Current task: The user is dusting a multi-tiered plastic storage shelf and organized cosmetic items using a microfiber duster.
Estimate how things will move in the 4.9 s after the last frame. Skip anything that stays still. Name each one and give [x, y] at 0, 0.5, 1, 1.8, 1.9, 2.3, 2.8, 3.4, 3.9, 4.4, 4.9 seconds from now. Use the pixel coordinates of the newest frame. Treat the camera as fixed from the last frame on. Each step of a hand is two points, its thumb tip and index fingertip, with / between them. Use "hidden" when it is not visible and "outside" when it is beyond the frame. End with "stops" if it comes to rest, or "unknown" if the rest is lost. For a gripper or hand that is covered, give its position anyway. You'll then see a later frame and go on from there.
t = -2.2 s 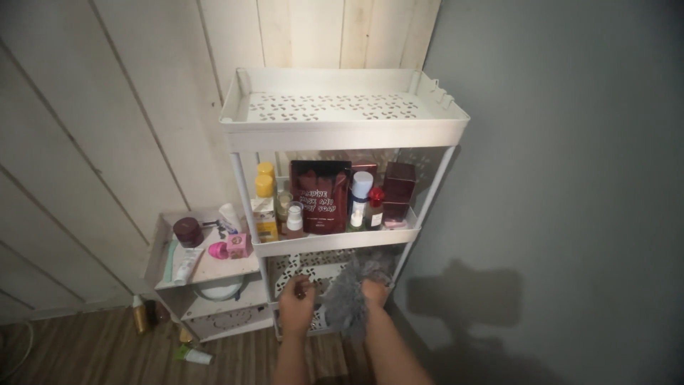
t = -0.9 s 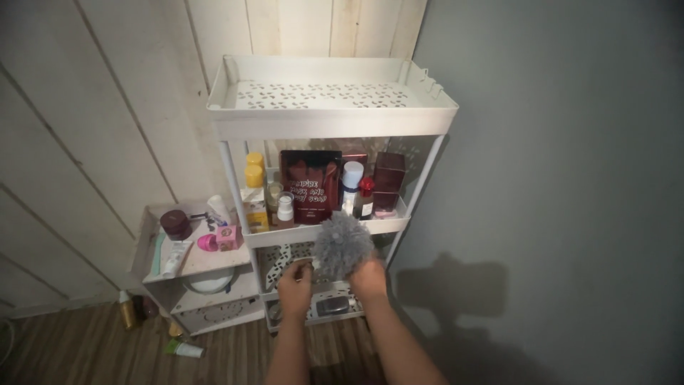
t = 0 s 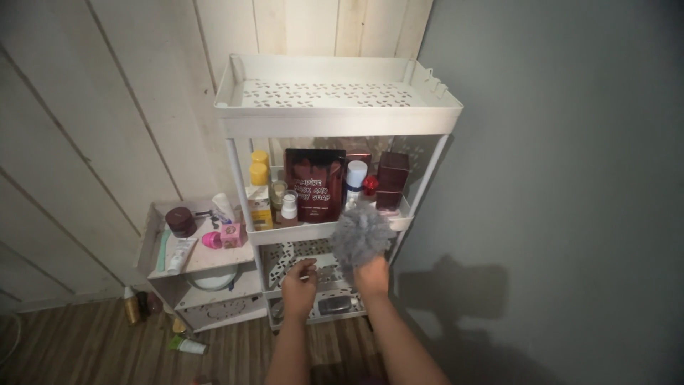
gray fluffy microfiber duster: [360, 242] [346, 239] [308, 254] [316, 252] [316, 254] [318, 264] [319, 261] [305, 251] [318, 256] [321, 250] [347, 251]
left hand: [313, 271]/[314, 260] [343, 278]/[336, 254] [327, 268]/[316, 247] [314, 264]/[308, 259] [308, 262]/[306, 255] [317, 267]/[307, 255] [315, 265]/[300, 256] [321, 260]/[308, 243] [321, 255]/[317, 243] [331, 267]/[325, 248] [330, 280]/[329, 259]
right hand: [356, 255]/[361, 242] [339, 251]/[350, 231] [349, 255]/[353, 242] [359, 248]/[361, 244] [360, 248]/[362, 245] [353, 257]/[360, 247] [356, 254]/[361, 245] [360, 250]/[361, 245] [350, 259]/[358, 242] [356, 262]/[364, 240] [341, 263]/[359, 246]

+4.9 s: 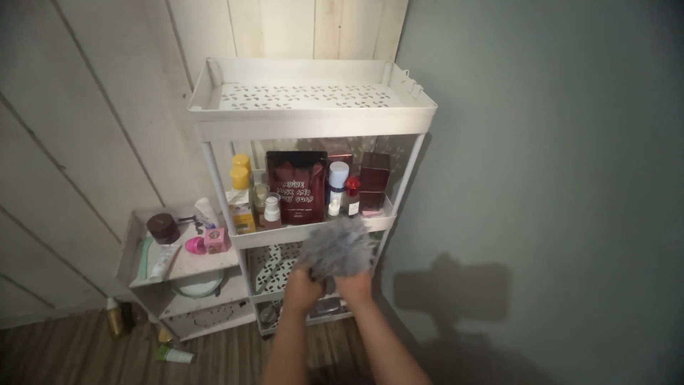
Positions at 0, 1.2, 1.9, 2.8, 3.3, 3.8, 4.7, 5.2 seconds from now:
gray fluffy microfiber duster: [337, 250] [347, 257] [335, 259] [324, 255] [328, 257] [332, 260] [332, 265] [332, 250]
left hand: [320, 280]/[319, 259] [304, 269]/[298, 259] [297, 274]/[290, 265] [288, 276]/[282, 267] [289, 280]/[285, 270] [290, 283]/[286, 275] [292, 283]/[289, 274] [298, 279]/[295, 269]
right hand: [331, 263]/[349, 245] [342, 263]/[357, 246] [343, 267]/[352, 253] [322, 258]/[332, 248] [323, 261]/[331, 250] [335, 270]/[344, 268] [331, 271]/[333, 266] [328, 257]/[331, 252]

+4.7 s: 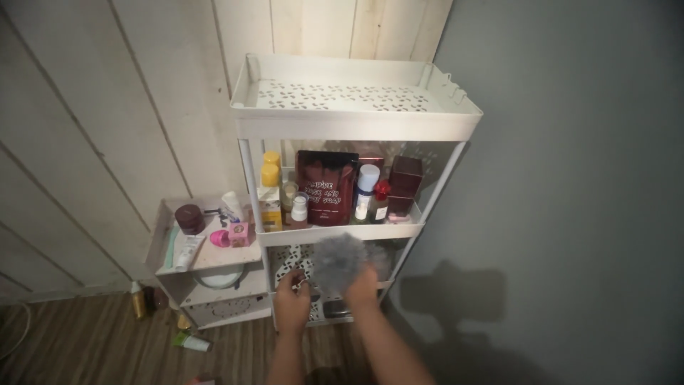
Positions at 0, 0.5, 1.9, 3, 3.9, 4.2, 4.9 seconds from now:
gray fluffy microfiber duster: [344, 264] [346, 250] [352, 256] [348, 285] [353, 289] [349, 285] [360, 286]
left hand: [304, 281]/[301, 271] [310, 277]/[308, 266] [309, 279]/[305, 269] [309, 280]/[306, 270] [311, 273]/[308, 266] stops
right hand: [343, 271]/[344, 266] [342, 257]/[345, 252] [348, 269]/[351, 268] [366, 279]/[354, 278] [359, 290]/[362, 281] [352, 285]/[361, 267] [360, 290]/[365, 288]

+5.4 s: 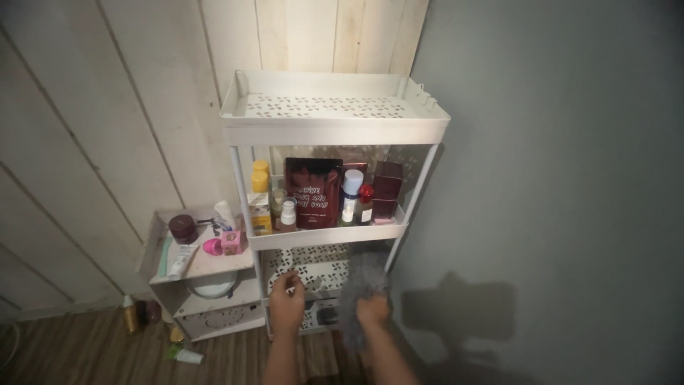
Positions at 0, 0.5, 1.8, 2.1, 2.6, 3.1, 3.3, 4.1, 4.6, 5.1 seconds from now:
gray fluffy microfiber duster: [361, 296] [346, 301] [317, 302] [319, 297] [309, 302] [319, 289] [329, 294] [356, 296] [382, 291] [368, 287]
left hand: [299, 280]/[296, 272] [299, 281]/[295, 273] [289, 287]/[285, 279] [289, 290]/[286, 282] [286, 288]/[284, 282] [282, 292]/[279, 284] [283, 290]/[278, 285] [293, 294]/[289, 285] [297, 291]/[293, 284] [321, 279]/[317, 271]
right hand: [365, 300]/[369, 292] [358, 302]/[358, 300] [324, 308]/[326, 301] [328, 301]/[331, 289] [321, 309]/[319, 298] [326, 294]/[328, 284] [329, 293]/[336, 279] [348, 312]/[354, 307] [381, 294]/[381, 275] [369, 289]/[362, 272]

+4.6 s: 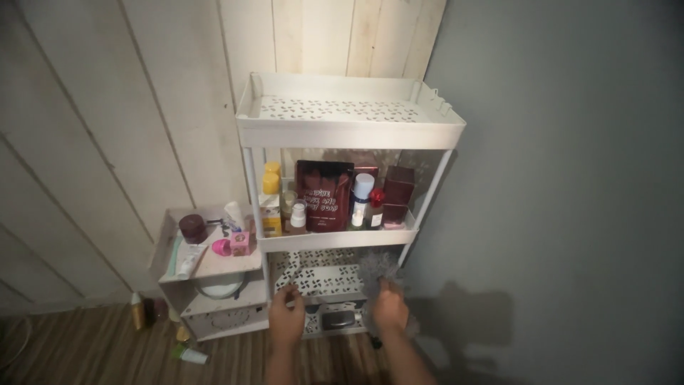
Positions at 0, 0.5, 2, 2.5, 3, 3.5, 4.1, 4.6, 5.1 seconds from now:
gray fluffy microfiber duster: [383, 294] [368, 287] [375, 290] stops
left hand: [297, 292]/[294, 285] [322, 280]/[317, 273] [285, 290]/[277, 281] [271, 294]/[265, 287] [268, 287]/[263, 282] [268, 285]/[263, 280] [269, 286]/[263, 283] [275, 285]/[269, 283] [284, 289]/[277, 283]
right hand: [381, 297]/[382, 278] [369, 291]/[363, 275] [302, 274]/[307, 261] [287, 282]/[289, 272] [282, 280]/[282, 281] [273, 286]/[270, 293] [281, 290]/[281, 291] [292, 283]/[293, 274] [305, 289]/[302, 281]

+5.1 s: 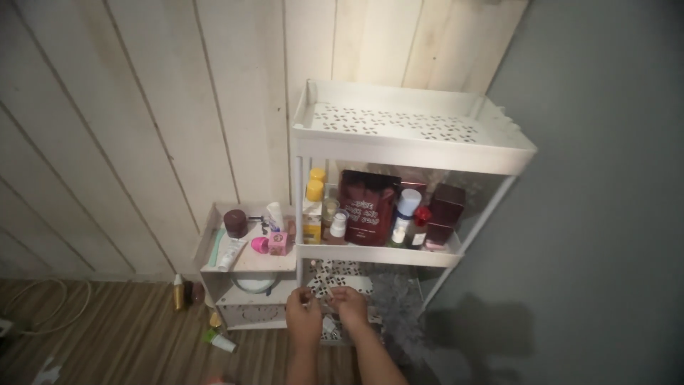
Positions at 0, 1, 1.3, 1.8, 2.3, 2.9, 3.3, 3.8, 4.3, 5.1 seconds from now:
thin pink makeup pencil: [324, 298] [319, 310] [287, 293] [258, 266] [247, 250] stops
left hand: [313, 297]/[307, 290] [314, 301]/[308, 293] [287, 301]/[282, 294] [258, 288]/[254, 283] [252, 277]/[249, 272] [256, 272]/[253, 268] [274, 280]/[271, 275] [319, 286]/[318, 280] [362, 289]/[360, 283] [345, 291]/[343, 287]
right hand: [332, 299]/[331, 290] [327, 303]/[327, 300] [309, 297]/[306, 293] [278, 278]/[275, 266] [274, 259]/[267, 246] [270, 266]/[274, 248] [282, 270]/[282, 257] [334, 284]/[332, 273] [377, 290]/[381, 277] [390, 325]/[394, 318]

